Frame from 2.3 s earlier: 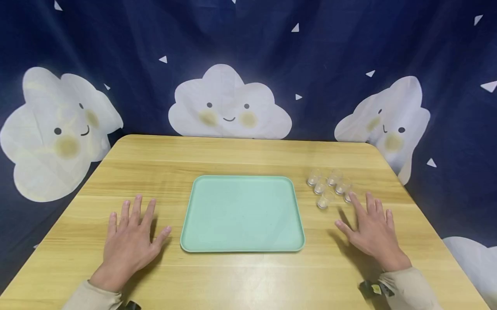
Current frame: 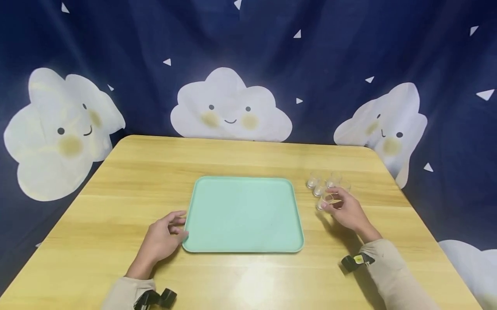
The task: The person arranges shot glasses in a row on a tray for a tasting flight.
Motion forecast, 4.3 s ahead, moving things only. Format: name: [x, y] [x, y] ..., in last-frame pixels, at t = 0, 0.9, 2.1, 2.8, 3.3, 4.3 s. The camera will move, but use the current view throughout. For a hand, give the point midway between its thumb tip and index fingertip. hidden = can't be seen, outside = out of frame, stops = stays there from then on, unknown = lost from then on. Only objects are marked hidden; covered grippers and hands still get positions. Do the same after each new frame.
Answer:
clear shot glass: [322, 203] [316, 198] [285, 190] [261, 189] [251, 188] [223, 190]
right hand: [324, 198] [317, 195] [283, 188] [258, 185] [248, 185] [221, 187]

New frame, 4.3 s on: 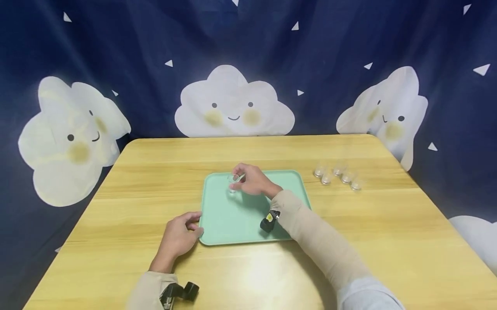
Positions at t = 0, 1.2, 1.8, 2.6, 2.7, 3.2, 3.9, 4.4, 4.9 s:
clear shot glass: [232, 184] [217, 186] stops
clear shot glass: [357, 183] [357, 183] [357, 183] [357, 183] [357, 183] [357, 183] [357, 185] [359, 176] [352, 170]
right hand: [230, 182] [212, 186] [254, 174] [347, 167] [354, 167] [372, 171] [360, 180] [363, 173] [357, 166]

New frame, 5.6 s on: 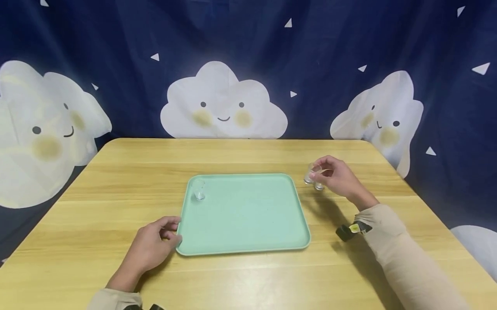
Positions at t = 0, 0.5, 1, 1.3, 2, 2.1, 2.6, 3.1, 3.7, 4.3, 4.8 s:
clear shot glass: [311, 175] [284, 177] [263, 179] [252, 181] [231, 184] [229, 185] [218, 188] [214, 189] stops
right hand: [311, 172] [284, 173] [262, 174] [249, 177] [227, 182] [224, 182] [214, 185] [209, 188] [208, 189] [215, 185] [234, 180]

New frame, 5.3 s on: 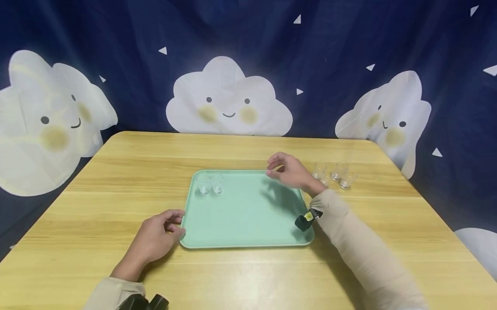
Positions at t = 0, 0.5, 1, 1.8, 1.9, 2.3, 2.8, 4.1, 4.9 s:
clear shot glass: [346, 180] [346, 180] [346, 180] [346, 180] [346, 180] [346, 180] [347, 180] [339, 179] [305, 176]
right hand: [266, 168] [296, 163] [331, 162] [359, 170] [358, 172] [351, 176] [348, 178] [339, 176] [303, 174]

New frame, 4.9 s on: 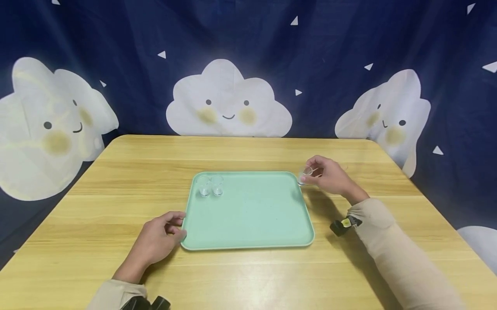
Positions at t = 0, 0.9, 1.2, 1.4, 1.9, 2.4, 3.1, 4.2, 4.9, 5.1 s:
clear shot glass: [304, 177] [269, 179] [259, 180] [253, 181] [240, 185] [233, 185] stops
right hand: [303, 174] [267, 175] [256, 178] [249, 179] [236, 182] [230, 183] [227, 184] [242, 177] [297, 157] [318, 148]

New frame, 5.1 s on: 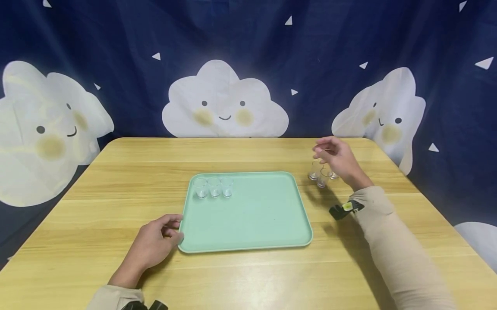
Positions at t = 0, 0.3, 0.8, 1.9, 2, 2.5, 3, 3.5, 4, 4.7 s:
clear shot glass: [334, 173] [334, 173] [334, 173] [340, 169] [341, 167] [340, 161] [324, 157] [306, 160] [287, 165] [264, 176]
right hand: [315, 147] [345, 145] [343, 165] [340, 163] [342, 162] [338, 154] [322, 153] [304, 154] [283, 160] [258, 170]

